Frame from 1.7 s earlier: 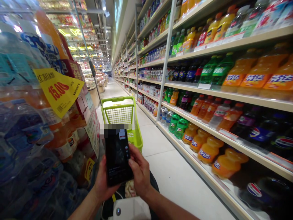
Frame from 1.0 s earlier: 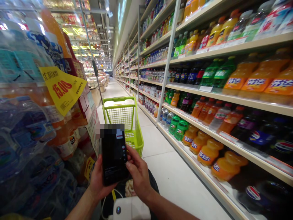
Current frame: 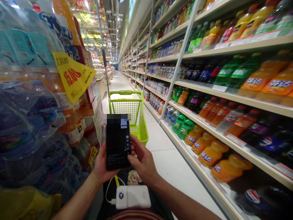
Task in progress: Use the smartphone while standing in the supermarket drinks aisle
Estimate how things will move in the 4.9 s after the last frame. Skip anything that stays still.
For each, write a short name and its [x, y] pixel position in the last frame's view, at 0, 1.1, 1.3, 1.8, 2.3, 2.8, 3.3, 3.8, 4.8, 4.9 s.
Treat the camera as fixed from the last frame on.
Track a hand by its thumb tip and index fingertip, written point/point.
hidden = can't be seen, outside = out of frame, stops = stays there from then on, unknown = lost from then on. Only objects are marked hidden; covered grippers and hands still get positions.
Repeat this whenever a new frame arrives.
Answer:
black smartphone: [118, 144] [118, 140] [118, 140] [118, 135] [121, 136] [118, 137] [117, 137] stops
left hand: [108, 136]/[126, 136] [109, 133]/[126, 134] [111, 135]/[124, 134] [111, 129]/[124, 130] [115, 131]/[123, 131] [112, 132]/[121, 132] [111, 131]/[119, 130] [110, 131]/[118, 130] [109, 130]/[121, 130] [108, 130]/[121, 130]
right hand: [129, 151]/[130, 131] [116, 158]/[130, 128] [117, 154]/[128, 130] [126, 135]/[123, 137] [122, 133]/[123, 132] [121, 134]/[120, 132] [113, 146]/[126, 126] [114, 144]/[125, 125] [117, 143]/[127, 126] [120, 141]/[127, 125]

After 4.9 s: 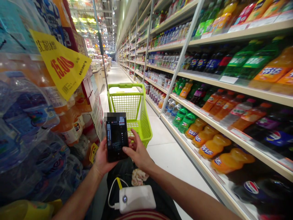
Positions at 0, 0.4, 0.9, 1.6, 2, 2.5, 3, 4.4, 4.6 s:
black smartphone: [117, 138] [118, 137] [118, 138] [118, 139] [114, 144] [113, 148] [114, 150] [114, 154] [113, 154]
left hand: [109, 131]/[124, 131] [111, 132]/[123, 131] [110, 132]/[123, 131] [110, 133]/[121, 132] [103, 133]/[122, 132] [101, 138]/[120, 133] [103, 137]/[122, 136] [100, 140]/[123, 135] [101, 139]/[123, 135]
right hand: [123, 144]/[130, 124] [128, 151]/[122, 141] [131, 157]/[123, 149] [128, 160]/[121, 152] [134, 157]/[127, 150] [139, 162]/[130, 153] [138, 164]/[129, 153] [140, 159]/[131, 149] [140, 160]/[130, 149]

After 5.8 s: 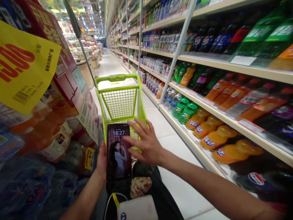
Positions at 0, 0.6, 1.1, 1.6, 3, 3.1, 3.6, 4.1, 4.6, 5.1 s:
black smartphone: [119, 152] [119, 138] [119, 143] [120, 143] [119, 145] [120, 146] [119, 144] [117, 148] [115, 150] [116, 152]
left hand: [107, 136]/[127, 132] [111, 124]/[127, 128] [108, 127]/[128, 125] [109, 126]/[132, 126] [108, 127]/[130, 130] [109, 128]/[130, 132] [106, 128]/[128, 127] [106, 130]/[127, 129] [104, 131]/[125, 133] [106, 134]/[125, 133]
right hand: [130, 145]/[124, 137] [130, 151]/[124, 143] [125, 164]/[118, 154] [130, 170]/[123, 159] [139, 159]/[130, 150] [137, 164]/[128, 156] [133, 173]/[125, 164] [133, 152]/[126, 143] [135, 136]/[129, 129] [132, 129]/[126, 123]

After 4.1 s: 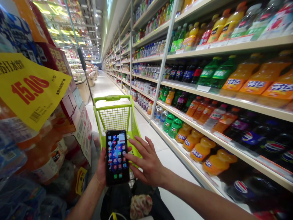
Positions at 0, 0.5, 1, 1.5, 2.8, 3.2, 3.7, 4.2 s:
black smartphone: [117, 157] [116, 159] [116, 161] [117, 162] [116, 163] stops
left hand: [108, 141]/[125, 139] [106, 143]/[124, 143] [108, 145]/[124, 144] [106, 146]/[123, 145] stops
right hand: [131, 159]/[126, 150] [132, 144]/[127, 139] [130, 139]/[125, 135] [128, 141]/[123, 134] [129, 152]/[122, 143] [129, 156]/[124, 148] [130, 164]/[122, 154] [130, 167]/[121, 157]

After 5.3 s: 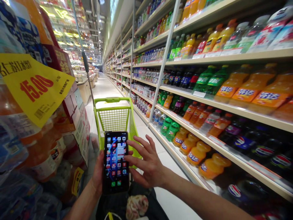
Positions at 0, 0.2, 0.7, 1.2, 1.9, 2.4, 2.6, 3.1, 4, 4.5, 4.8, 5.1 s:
black smartphone: [116, 162] [116, 161] [116, 162] [116, 163] [116, 164] [117, 164] [116, 164] [117, 164] [118, 167] [117, 168] [117, 171] [118, 174]
left hand: [107, 143]/[124, 140] [107, 143]/[124, 139] [105, 145]/[120, 140] [106, 146]/[121, 144] [106, 146]/[123, 144] [107, 146]/[124, 145] [105, 145]/[122, 142] [106, 146]/[120, 141] [109, 147]/[121, 138] [106, 149]/[122, 142] [107, 150]/[122, 141] [108, 152]/[121, 141]
right hand: [132, 161]/[126, 153] [134, 161]/[127, 152] [134, 151]/[127, 142] [130, 153]/[123, 145] [137, 151]/[129, 144] [132, 147]/[125, 138] [136, 145]/[129, 136] [136, 156]/[130, 147] [129, 154]/[122, 142] [135, 152]/[128, 140] [133, 156]/[126, 146] [129, 158]/[122, 146]

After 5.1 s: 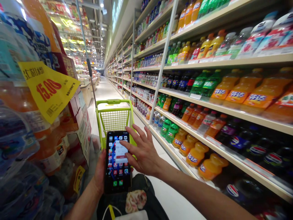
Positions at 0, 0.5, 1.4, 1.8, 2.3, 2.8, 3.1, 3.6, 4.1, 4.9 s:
left hand: [109, 143]/[121, 135] [107, 143]/[122, 138] [107, 144]/[122, 138] [108, 143]/[125, 139] [109, 145]/[124, 137] [108, 143]/[122, 135] [107, 144]/[122, 142] [107, 143]/[125, 142] stops
right hand: [127, 148]/[121, 137] [130, 149]/[126, 144] [129, 156]/[125, 142] [135, 165]/[127, 158] [128, 160]/[122, 151] [130, 158]/[123, 145] [137, 156]/[130, 149] [137, 168]/[129, 159] [134, 169]/[126, 160] [134, 170]/[127, 160]

